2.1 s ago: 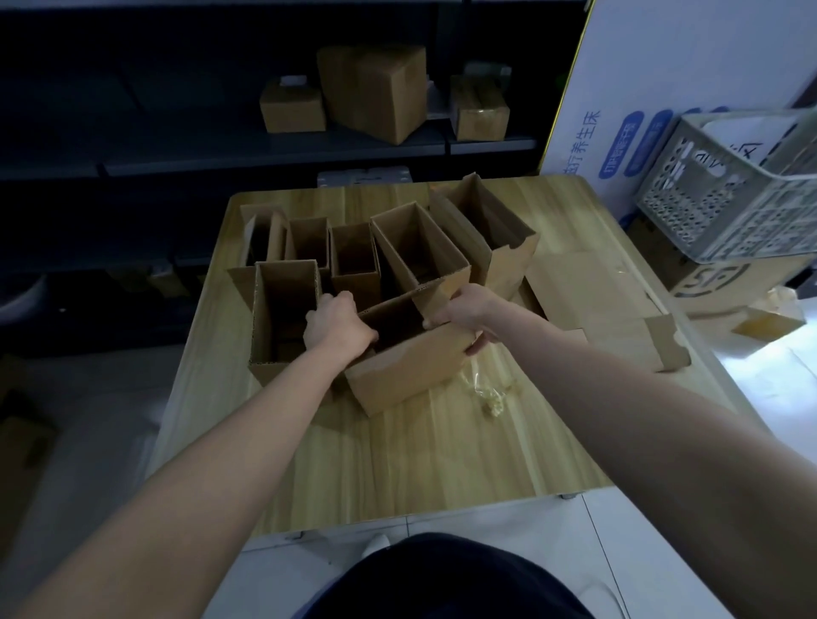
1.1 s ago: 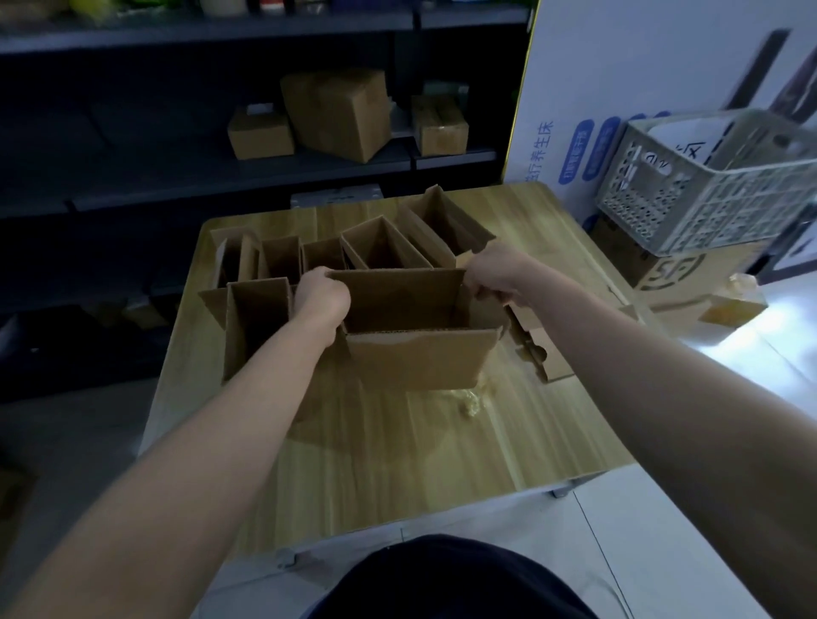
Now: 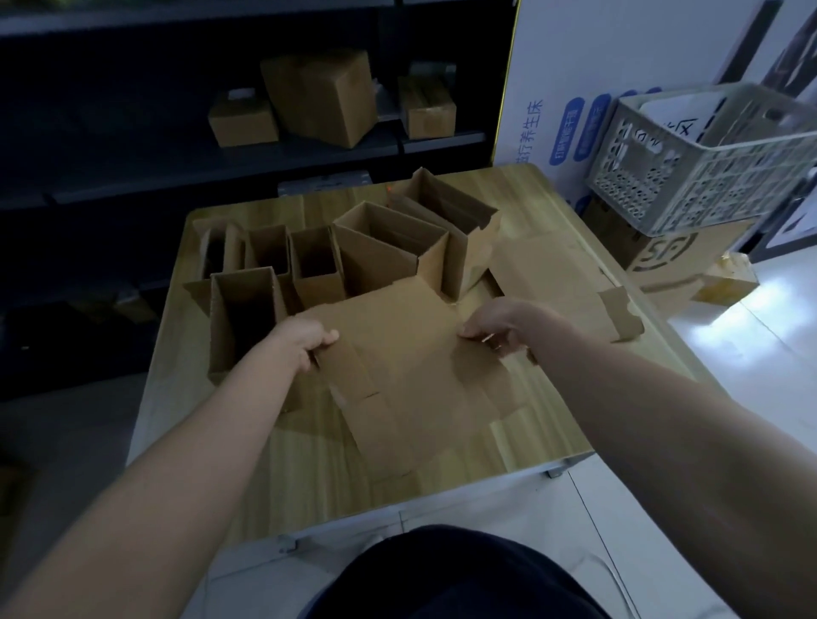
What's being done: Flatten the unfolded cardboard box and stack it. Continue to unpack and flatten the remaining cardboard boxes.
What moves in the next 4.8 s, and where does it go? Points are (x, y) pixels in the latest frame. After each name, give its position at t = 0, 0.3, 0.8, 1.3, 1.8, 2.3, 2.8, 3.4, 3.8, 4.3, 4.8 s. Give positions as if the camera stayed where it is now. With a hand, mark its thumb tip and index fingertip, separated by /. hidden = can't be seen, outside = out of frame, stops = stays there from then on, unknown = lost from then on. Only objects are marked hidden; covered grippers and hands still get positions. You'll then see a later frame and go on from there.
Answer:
wide brown cardboard box: (411, 373) (369, 381) (358, 378) (567, 410) (618, 425) (589, 363) (599, 364) (589, 351) stops
tall narrow cardboard box: (245, 322) (245, 322) (245, 322) (245, 322) (245, 322) (245, 322) (245, 322) (245, 322) (245, 322) (261, 347) (336, 359)
left hand: (341, 336)/(329, 331) (314, 328)/(289, 302) (316, 316)/(295, 287) (499, 381)/(486, 366) (545, 405)/(533, 381) (540, 365)/(511, 340) (550, 371)/(542, 327) (487, 314)/(484, 300) (288, 291)/(307, 283) (192, 304)/(210, 298) (285, 268)/(288, 254)
right hand: (458, 335)/(463, 339) (418, 307)/(417, 298) (397, 272)/(419, 273) (599, 375)/(608, 381) (642, 394)/(647, 395) (617, 340)/(626, 339) (601, 354)/(621, 325) (520, 291)/(513, 271) (345, 326)/(330, 285) (268, 355)/(261, 356) (333, 286)/(332, 303)

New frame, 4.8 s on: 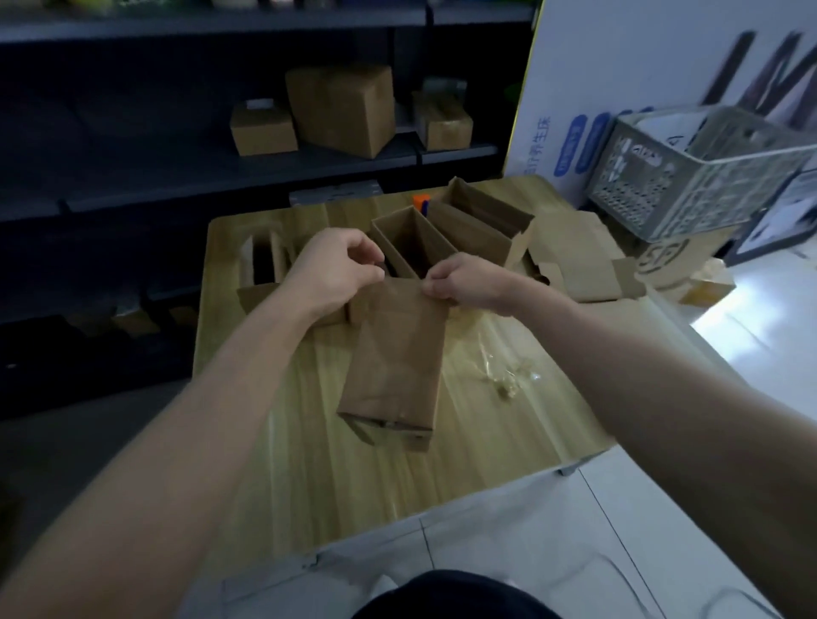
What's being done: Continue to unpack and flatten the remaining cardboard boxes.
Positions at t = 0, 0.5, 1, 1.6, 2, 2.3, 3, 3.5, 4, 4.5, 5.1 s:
tall narrow cardboard box: (396, 360) (470, 338) (478, 345) (434, 359) (413, 366) (405, 360) (399, 339) (394, 350) (381, 356) (387, 366) (390, 360)
strip of clear packing tape: hidden hidden hidden hidden (386, 379) (377, 369) (381, 290) (393, 304) (346, 325) (369, 329) (311, 329)
left hand: (384, 268)/(387, 255) (463, 315)/(461, 294) (457, 319)/(447, 311) (401, 312)/(402, 318) (422, 304)/(424, 293) (416, 300)/(418, 306) (381, 294)/(374, 285) (392, 288)/(387, 285) (307, 281)/(313, 291) (364, 325)/(360, 328) (291, 326)/(290, 324)
right hand: (421, 286)/(418, 302) (530, 279)/(525, 287) (534, 292)/(539, 292) (488, 306)/(481, 308) (481, 308)/(472, 308) (478, 313)/(469, 313) (469, 324)/(464, 325) (419, 316)/(414, 266) (422, 375)/(420, 298) (388, 379)/(391, 305) (392, 379)/(395, 306)

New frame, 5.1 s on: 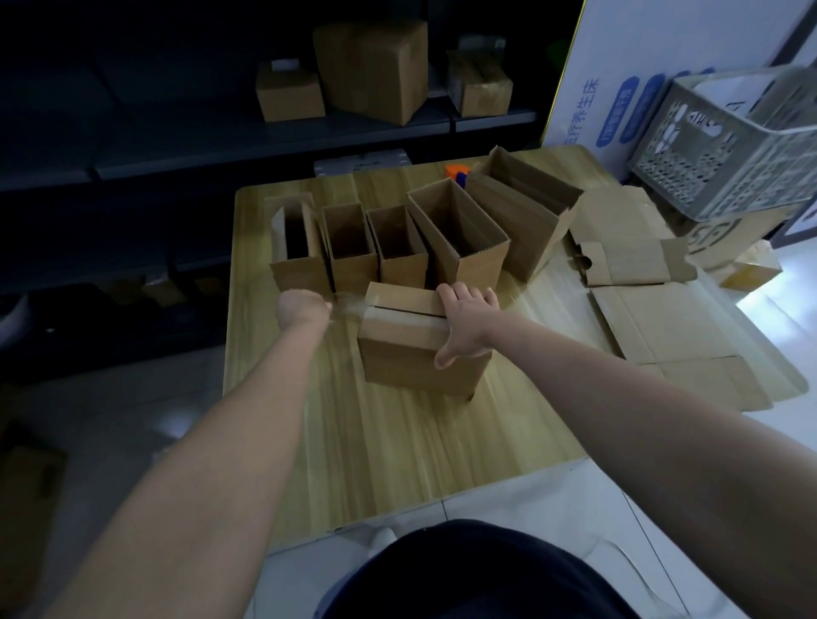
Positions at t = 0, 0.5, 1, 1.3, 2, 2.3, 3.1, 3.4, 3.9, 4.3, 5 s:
tall narrow cardboard box: (421, 340) (425, 340) (420, 331) (502, 320) (697, 307) (688, 294) (646, 280) (639, 285) (626, 301) (620, 292) (437, 363)
strip of clear packing tape: (347, 306) (367, 297) (334, 300) (361, 274) (553, 330) (568, 362) (530, 337) (522, 337) (535, 362) (530, 368) (530, 368)
left hand: (328, 303)/(326, 301) (357, 298)/(364, 299) (301, 302)/(301, 298) (345, 281)/(343, 282) (542, 336)/(551, 329) (568, 383)/(551, 366) (532, 357)/(524, 369) (523, 368)/(521, 357) (532, 369)/(529, 361) (508, 313)/(513, 310) (404, 295)/(393, 300)
right hand: (431, 361)/(435, 285) (411, 357)/(423, 279) (419, 347)/(424, 272) (509, 329)/(509, 255) (684, 323)/(711, 253) (676, 315)/(703, 241) (627, 307)/(648, 223) (622, 313)/(644, 229) (611, 329)/(632, 246) (609, 323)/(623, 231) (404, 367)/(425, 289)

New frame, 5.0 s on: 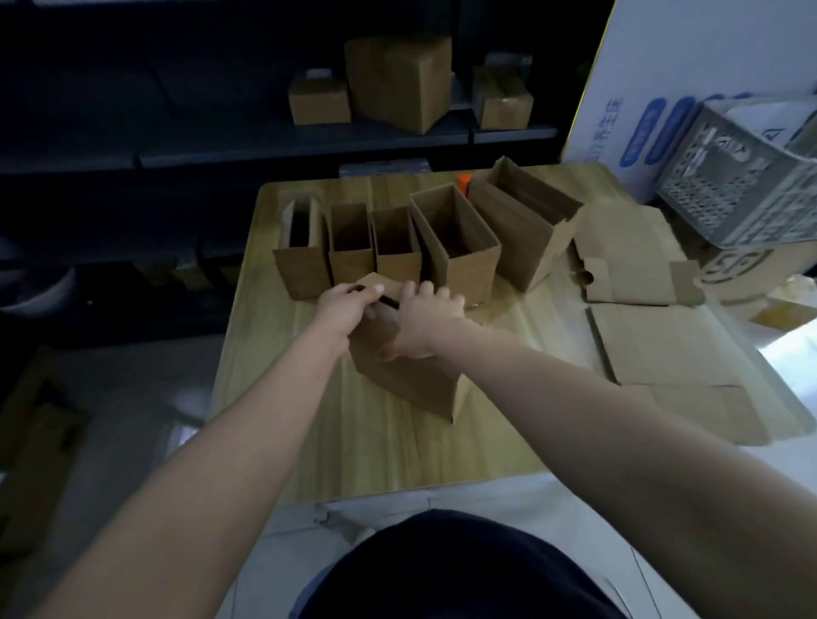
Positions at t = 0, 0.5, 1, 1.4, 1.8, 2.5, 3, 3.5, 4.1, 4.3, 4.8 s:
tall narrow cardboard box: (411, 355) (410, 361) (409, 350) (407, 337) (395, 324) (390, 320) (401, 319) (431, 365) (357, 393) (332, 388) (332, 391)
left hand: (384, 286)/(375, 291) (385, 305)/(380, 294) (369, 291)/(370, 270) (383, 309)/(368, 302) (327, 275)/(336, 294) (318, 248)/(333, 262) (317, 243)/(328, 252) (380, 326)/(374, 337) (321, 362)/(310, 360) (301, 353)/(277, 347) (328, 386)/(315, 339)
right hand: (377, 355)/(409, 284) (400, 327)/(419, 307) (417, 285)/(421, 306) (413, 275)/(412, 283) (412, 294)/(446, 262) (432, 294)/(427, 299) (409, 270)/(449, 261) (460, 311)/(478, 311) (408, 360)/(414, 367) (386, 363)/(389, 364) (413, 268)/(416, 244)

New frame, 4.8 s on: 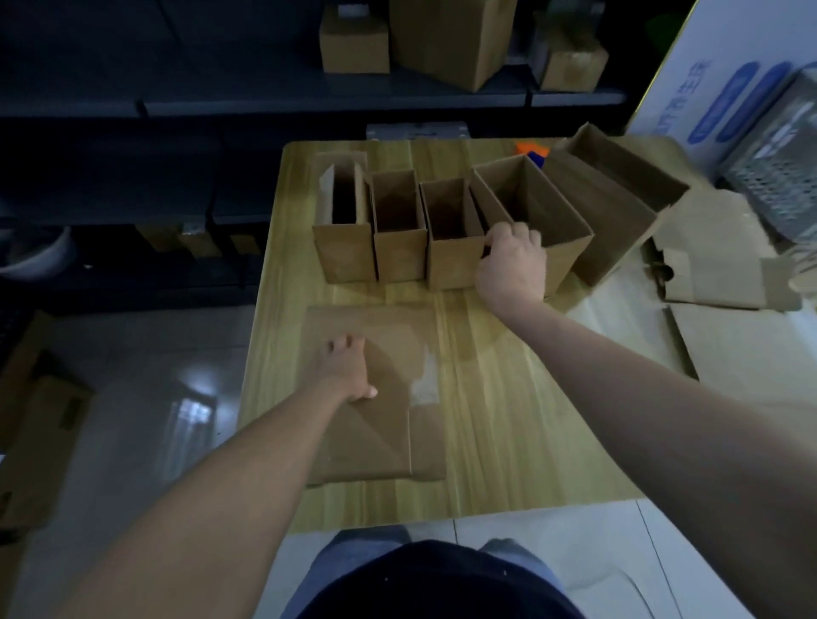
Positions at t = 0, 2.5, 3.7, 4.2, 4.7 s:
tall narrow cardboard box: (374, 392) (392, 422) stops
medium brown cardboard box: (532, 219) (514, 359) (512, 366) stops
left hand: (375, 389)/(357, 332) (454, 305)/(450, 303) (444, 308)/(444, 314) (449, 303)/(446, 304) (439, 309)/(445, 313)
right hand: (492, 259)/(495, 230) (535, 291)/(573, 283) (485, 390)/(477, 284) stops

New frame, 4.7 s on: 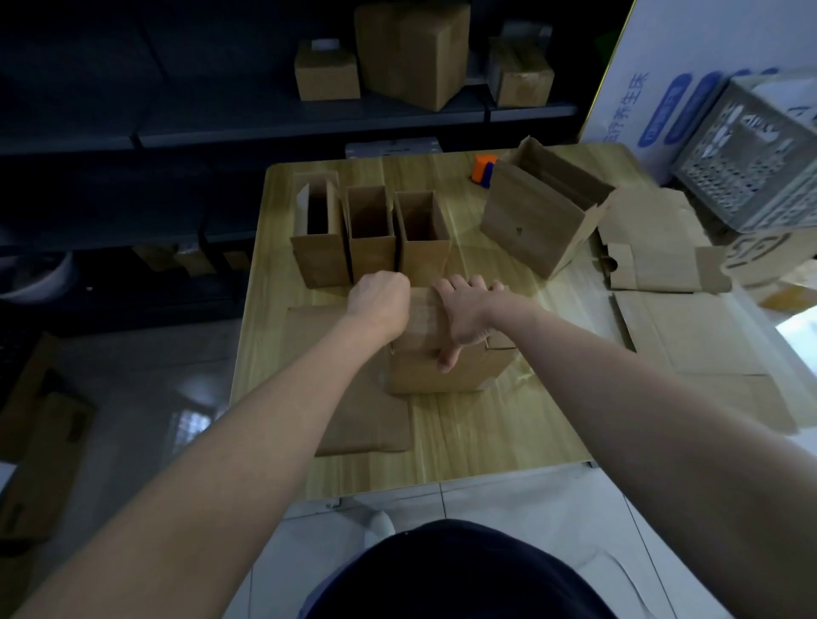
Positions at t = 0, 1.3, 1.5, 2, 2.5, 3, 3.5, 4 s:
medium brown cardboard box: (449, 342) (446, 339) (447, 338) (446, 337) (451, 322) (453, 298) (462, 303) (458, 292)
left hand: (393, 300)/(398, 303) (406, 296)/(404, 299) (399, 300)/(403, 299) (421, 302)/(422, 275) (418, 257)/(417, 260) (394, 229)/(371, 224) (395, 217)/(388, 221) (395, 245)/(396, 240)
right hand: (435, 369)/(429, 281) (434, 365)/(428, 279) (435, 368)/(429, 282) (433, 362)/(429, 278) (435, 324)/(439, 259) (449, 310)/(459, 234) (459, 312)/(466, 237) (473, 305)/(480, 231)

